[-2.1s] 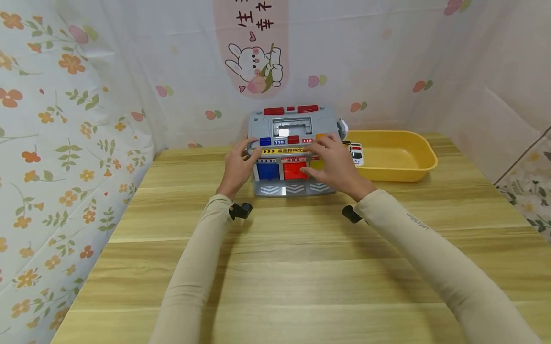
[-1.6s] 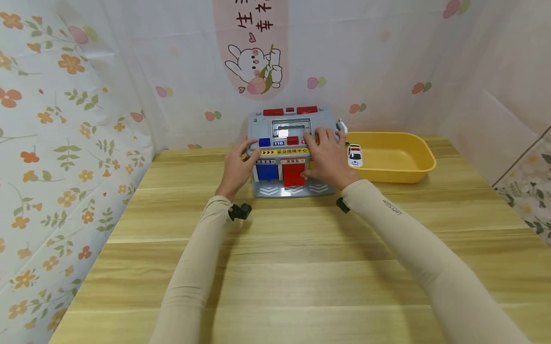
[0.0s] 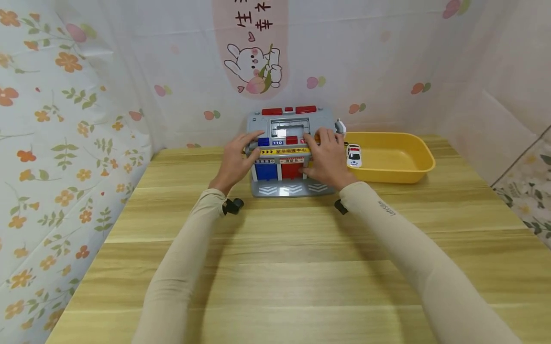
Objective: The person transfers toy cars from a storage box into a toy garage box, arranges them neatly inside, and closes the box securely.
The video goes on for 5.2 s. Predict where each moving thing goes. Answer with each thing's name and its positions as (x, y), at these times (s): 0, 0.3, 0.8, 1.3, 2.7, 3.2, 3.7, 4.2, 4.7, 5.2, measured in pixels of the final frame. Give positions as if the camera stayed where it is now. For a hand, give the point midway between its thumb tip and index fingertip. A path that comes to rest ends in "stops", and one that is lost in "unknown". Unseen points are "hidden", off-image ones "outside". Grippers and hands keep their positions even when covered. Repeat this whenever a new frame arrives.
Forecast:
white toy police car: (354, 156) (354, 156) (354, 156) (354, 156) (354, 155) (359, 151) (362, 146) (360, 150) (359, 152) (360, 164)
right hand: (305, 150) (304, 152) (322, 140) (355, 142) (355, 160) (357, 159) (359, 154) (356, 160) (356, 163) (360, 177)

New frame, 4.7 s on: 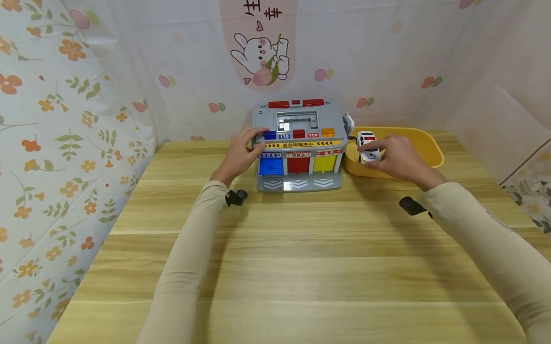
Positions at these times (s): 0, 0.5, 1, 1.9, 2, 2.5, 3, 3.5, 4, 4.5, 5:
white toy police car: (368, 147) (370, 159) (359, 168) (321, 184) (317, 184) (296, 186) (285, 187) (279, 184) (272, 180) (270, 177) hidden
right hand: (365, 159) (369, 173) (359, 183) (324, 198) (319, 198) (297, 200) (284, 199) (276, 193) (280, 181) stops

